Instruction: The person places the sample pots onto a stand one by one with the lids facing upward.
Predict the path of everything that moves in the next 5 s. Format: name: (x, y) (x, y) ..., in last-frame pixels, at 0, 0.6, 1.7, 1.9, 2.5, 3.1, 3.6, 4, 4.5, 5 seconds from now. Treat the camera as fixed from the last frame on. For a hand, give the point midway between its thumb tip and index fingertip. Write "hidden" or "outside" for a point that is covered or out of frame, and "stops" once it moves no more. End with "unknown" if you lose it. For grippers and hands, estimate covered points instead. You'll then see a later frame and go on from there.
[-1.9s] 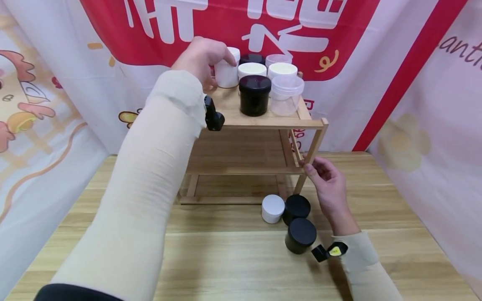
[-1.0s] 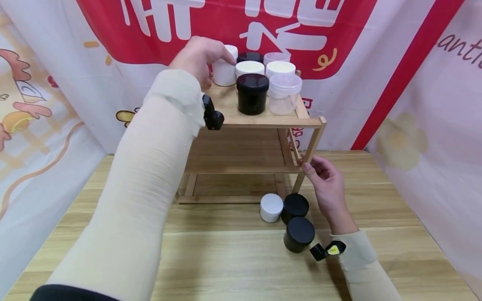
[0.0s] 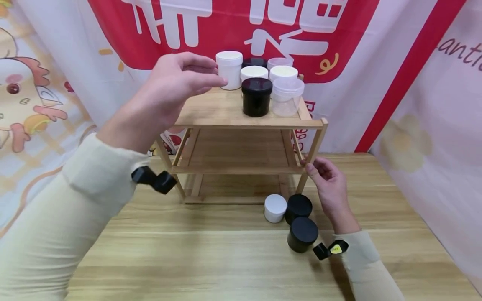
left hand: (221, 72) (243, 176) (261, 204) (262, 202) (267, 201) (271, 203) (274, 206) (273, 207) (272, 207) (268, 206)

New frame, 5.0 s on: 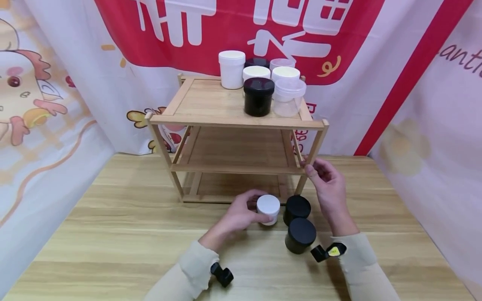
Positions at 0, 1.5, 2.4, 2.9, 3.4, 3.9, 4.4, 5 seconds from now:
small white pot: (268, 210) (252, 160) (246, 138) (242, 135) (234, 117) (227, 98) (215, 87) (212, 83)
left hand: (267, 207) (250, 152) (243, 127) (240, 125) (232, 106) (224, 88) (215, 76) (210, 73)

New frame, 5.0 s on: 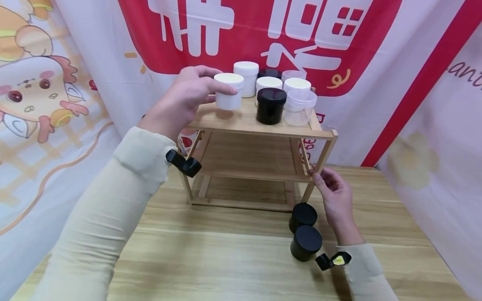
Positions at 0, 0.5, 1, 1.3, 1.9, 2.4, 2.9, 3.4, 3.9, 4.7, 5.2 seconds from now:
small white pot: (229, 91) (237, 90) (241, 95) stops
left hand: (227, 82) (234, 81) (239, 87) (240, 84) (243, 86) (243, 86) (242, 85) (232, 82) (223, 80) (236, 125) (254, 162)

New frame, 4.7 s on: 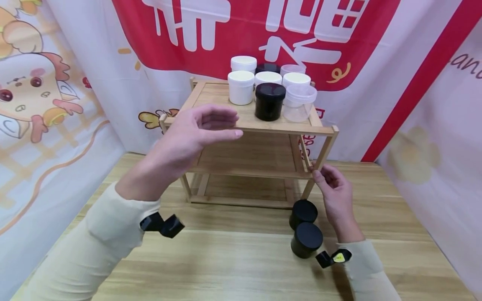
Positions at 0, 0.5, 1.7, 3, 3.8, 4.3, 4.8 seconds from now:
large black pot: (307, 240) (307, 240) (307, 240) (308, 240) (301, 241) (292, 238) (279, 216)
left hand: (234, 123) (253, 161) (292, 228) (299, 239) (296, 241) (287, 236) (274, 214)

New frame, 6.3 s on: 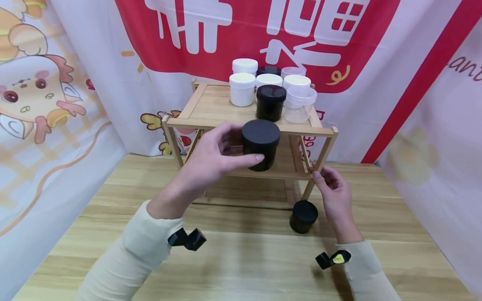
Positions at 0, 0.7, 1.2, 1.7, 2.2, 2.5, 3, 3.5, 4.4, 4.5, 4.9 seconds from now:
large black pot: (260, 145) (249, 113) (237, 92) (231, 83) (238, 92) (240, 97) stops
left hand: (253, 142) (242, 109) (231, 90) (226, 80) (232, 89) (233, 94) (235, 94) (228, 91) (238, 168) (245, 181) (266, 200)

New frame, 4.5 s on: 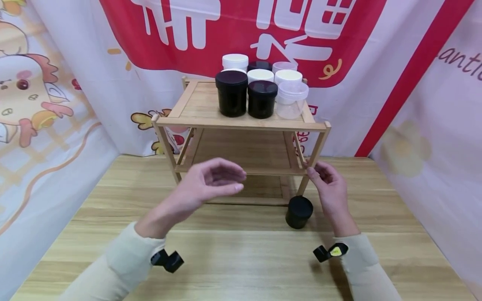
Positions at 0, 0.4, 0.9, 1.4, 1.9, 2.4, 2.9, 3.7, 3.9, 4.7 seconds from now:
small black pot: (299, 212) (299, 212) (299, 212) (299, 212) (298, 212) (298, 211) (298, 212) (295, 214) (294, 214) (260, 200)
left hand: (238, 179) (259, 198) (277, 205) (284, 207) (287, 210) (289, 211) (292, 213) (291, 213) (288, 215) (256, 202)

